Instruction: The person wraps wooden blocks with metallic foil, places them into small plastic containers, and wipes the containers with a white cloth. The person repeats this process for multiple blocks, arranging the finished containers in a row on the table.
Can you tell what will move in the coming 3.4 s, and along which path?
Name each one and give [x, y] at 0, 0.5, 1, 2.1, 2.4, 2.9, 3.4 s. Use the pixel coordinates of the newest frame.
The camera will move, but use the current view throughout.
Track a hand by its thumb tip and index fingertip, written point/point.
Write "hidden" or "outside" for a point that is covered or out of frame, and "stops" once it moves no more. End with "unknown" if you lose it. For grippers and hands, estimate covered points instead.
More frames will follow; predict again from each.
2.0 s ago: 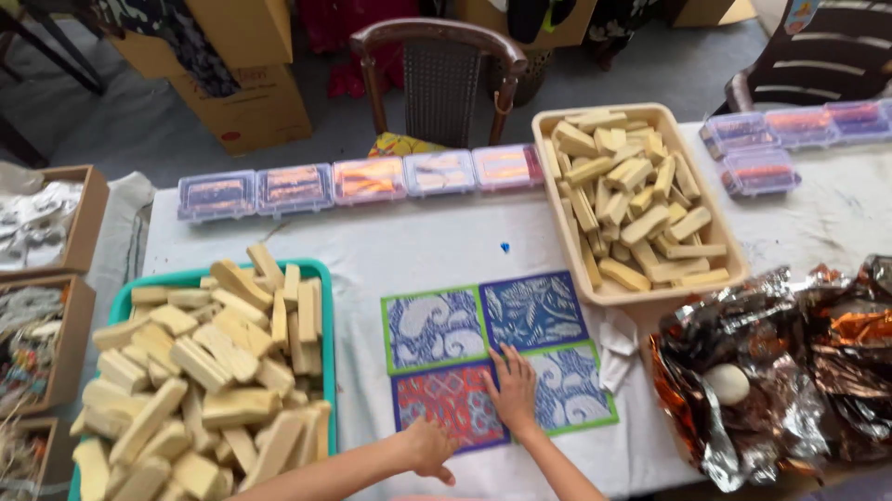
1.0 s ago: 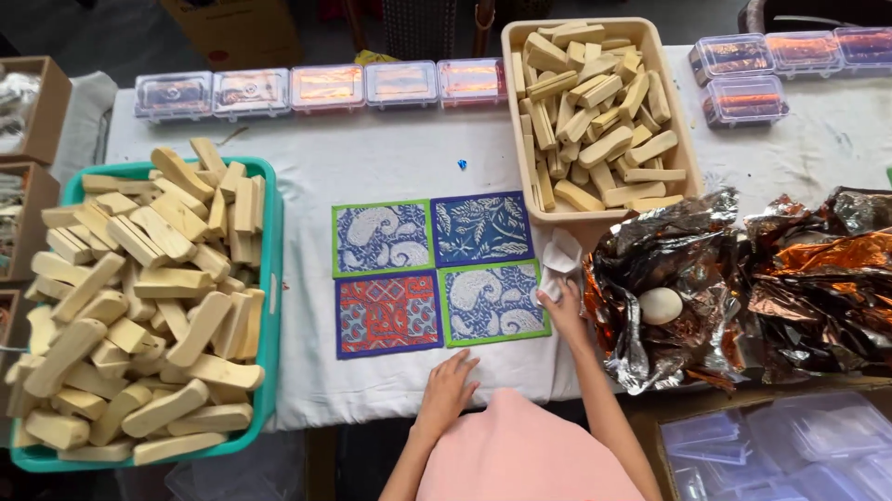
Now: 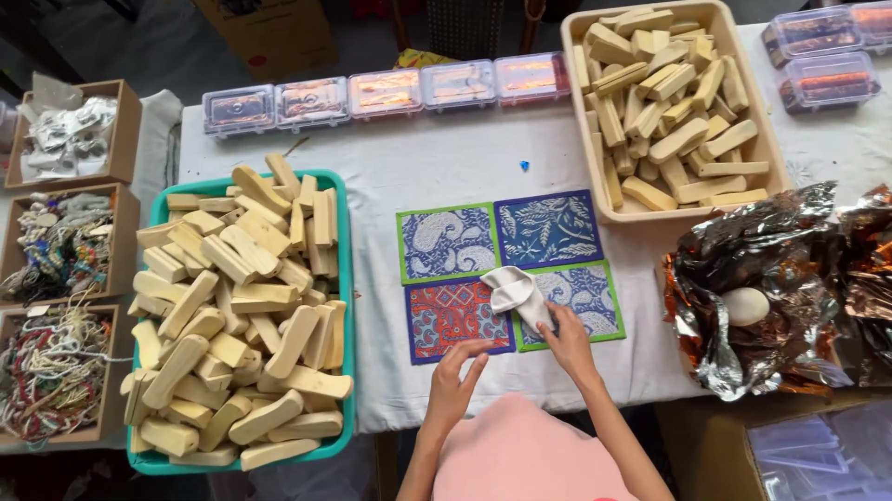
white cloth: [516, 296] [501, 302] [556, 298] [548, 285] [546, 271] [542, 266] [540, 276]
left hand: [486, 356]/[489, 344] [503, 353]/[488, 308] [512, 321]/[519, 310] [515, 293]/[513, 286] stops
right hand: [537, 325]/[543, 304] [532, 325]/[529, 308] [568, 302]/[568, 285] [726, 171]/[753, 138] [729, 178]/[737, 156] [735, 157]/[722, 126] [691, 182]/[712, 151]

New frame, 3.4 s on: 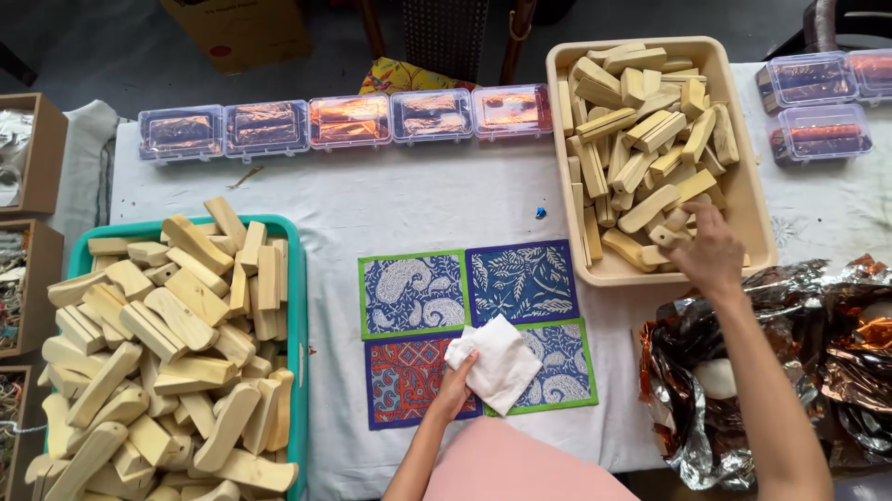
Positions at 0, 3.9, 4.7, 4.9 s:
white cloth: [495, 362] [469, 339] [480, 354] [481, 351]
left hand: [475, 351]/[474, 343] outside [498, 406]/[492, 385] [493, 390]/[489, 372]
right hand: [663, 248]/[687, 217] [452, 370]/[446, 347] [512, 328]/[485, 344] [500, 335]/[475, 333]

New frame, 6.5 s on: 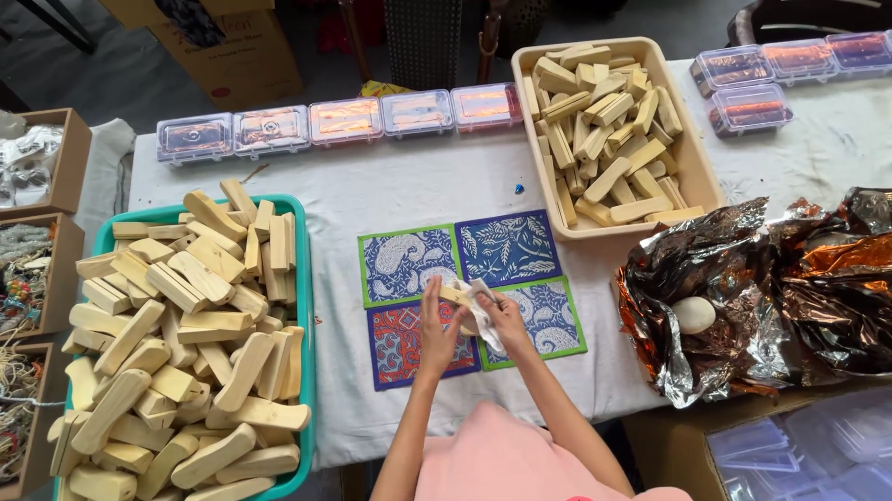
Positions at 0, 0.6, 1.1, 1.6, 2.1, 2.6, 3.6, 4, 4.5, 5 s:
white cloth: [482, 312] [491, 294] [478, 315] [510, 290] [464, 313] [504, 289] [500, 293] [514, 287] [470, 311] [520, 287]
pale wooden block: [454, 296] [492, 321] [452, 304] [510, 323] [456, 295] [501, 319] [480, 311] [514, 329] [461, 287] [504, 316]
left hand: [466, 307]/[438, 276] [493, 331]/[461, 298] [451, 312]/[437, 289] [502, 339]/[498, 317] [480, 326]/[430, 296] [482, 324]/[484, 313] [459, 316]/[461, 302] [512, 351]/[495, 315] [480, 327]/[430, 300] [487, 322]/[479, 312]
right hand: [479, 297]/[471, 295] [511, 281]/[487, 275] [482, 299]/[473, 299] [529, 281]/[524, 273] [476, 302]/[465, 300] [520, 285]/[512, 283] [511, 286]/[505, 284] [527, 281]/[516, 275] [479, 301]/[473, 291] [534, 284]/[528, 279]

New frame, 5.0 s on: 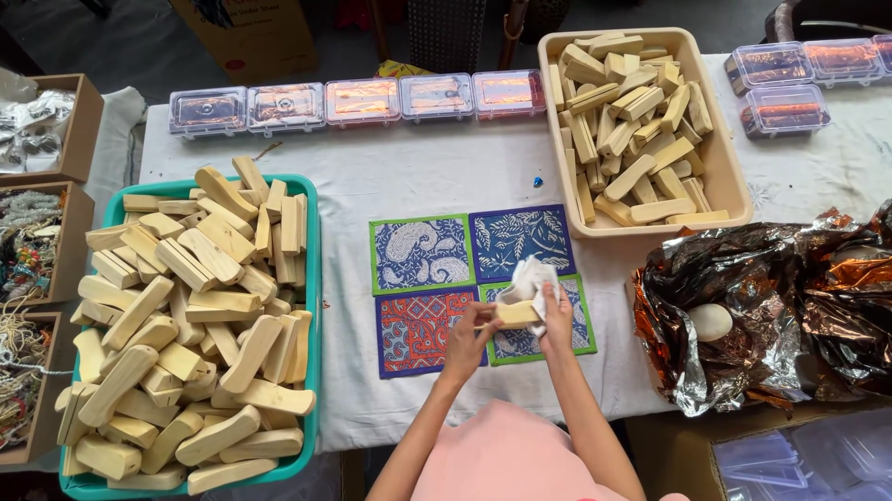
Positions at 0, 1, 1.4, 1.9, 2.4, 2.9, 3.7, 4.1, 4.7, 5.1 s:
white cloth: [534, 285] [505, 298] [510, 287] [478, 308] [521, 299] [549, 301] [536, 304] [517, 300] [517, 303] [505, 307]
pale wooden block: [517, 315] [482, 307] [511, 320] [476, 284] [500, 323] [486, 285] [468, 271] stops
pale wooden block: [514, 326] [514, 326] [514, 326] [514, 326] [514, 326] [514, 326] [497, 301] [512, 337] [494, 314] [505, 337]
left hand: [500, 320]/[492, 309] [485, 313]/[460, 309] [517, 339]/[489, 303] [498, 327]/[437, 290] [491, 336]/[483, 316] [467, 305]/[463, 294] [489, 318]/[480, 302] [514, 344]/[504, 313] [488, 314]/[490, 299] [512, 343]/[489, 301]
right hand: [548, 283]/[543, 278] [527, 286]/[510, 281] [532, 285]/[520, 278] [492, 300]/[482, 293] [535, 294]/[528, 291] [580, 293]/[565, 280] [564, 299]/[538, 282] [536, 294]/[506, 293] [532, 291]/[521, 292] [523, 297]/[509, 294]

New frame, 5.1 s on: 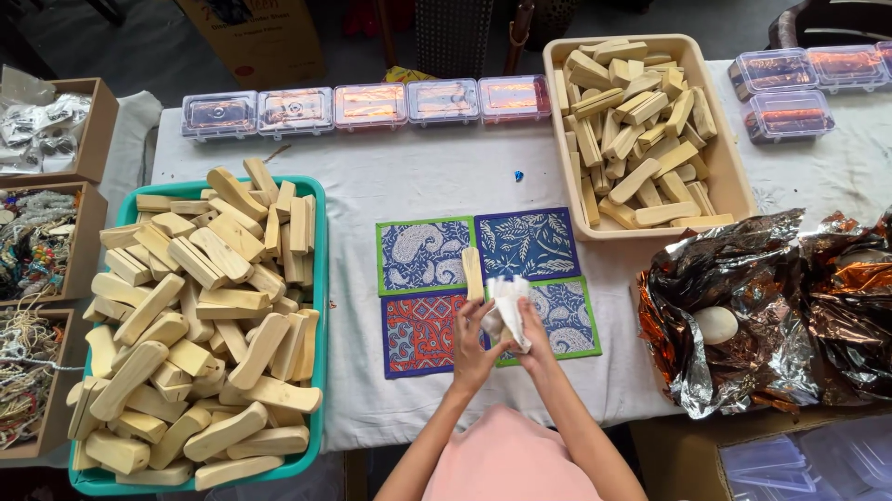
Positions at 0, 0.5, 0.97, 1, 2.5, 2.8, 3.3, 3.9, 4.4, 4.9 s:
white cloth: [507, 309] [505, 317] [514, 308] [508, 311] [490, 318] [509, 290] [555, 300] [505, 306] [517, 310] [522, 300]
pale wooden block: [472, 273] [472, 273] [472, 273] [472, 273] [472, 273] [469, 273] [469, 290] [506, 296] [493, 326] [519, 327]
pale wooden block: [507, 335] [483, 303] [514, 293] [508, 293] [482, 284] [493, 287] [514, 292] stops
left hand: [514, 344]/[491, 301] [477, 311]/[467, 292] [516, 342]/[493, 310] [513, 341]/[485, 306] [492, 334]/[446, 295] [486, 317]/[481, 284] [470, 310]/[449, 299] [513, 333]/[485, 299] [499, 338]/[479, 305] [523, 361]/[509, 321]
right hand: [525, 299]/[511, 296] [514, 305]/[504, 308] [534, 299]/[515, 294] [528, 300]/[511, 294] [498, 312]/[498, 299] [517, 314]/[515, 291] [576, 296]/[563, 285] [519, 305]/[509, 299] [521, 305]/[513, 302] [539, 302]/[522, 297]

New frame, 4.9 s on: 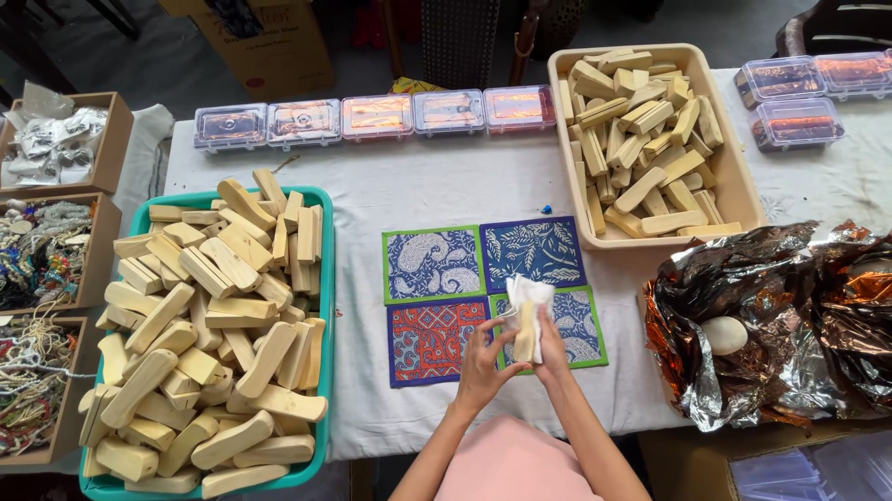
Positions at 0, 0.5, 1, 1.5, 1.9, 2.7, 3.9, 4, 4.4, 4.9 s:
white cloth: [528, 306] [507, 325] [541, 312] [576, 285] [608, 269] [611, 287] stops
pale wooden block: [524, 334] [492, 318] [478, 316] [477, 317] [474, 316] [477, 320] [491, 307] [491, 306] [492, 309] [491, 327]
pale wooden block: [516, 300] [516, 300] [516, 300] [516, 300] [516, 300] [519, 308] [499, 302] [500, 301] [501, 302] [495, 311]
left hand: [529, 368]/[514, 328] [509, 355]/[482, 298] [497, 346]/[478, 300] [499, 347]/[474, 305] [495, 347]/[470, 306] [496, 356]/[459, 296] [502, 347]/[479, 283] [502, 342]/[480, 287] [494, 348]/[482, 300] [482, 337]/[477, 303]
right hand: [544, 308]/[528, 303] [509, 319]/[497, 316] [557, 314]/[570, 306] [570, 306]/[586, 275] [613, 285]/[611, 268] [525, 316]/[543, 290] [498, 324]/[507, 302] [492, 327]/[509, 302] [488, 333]/[511, 298] [508, 333]/[518, 301]

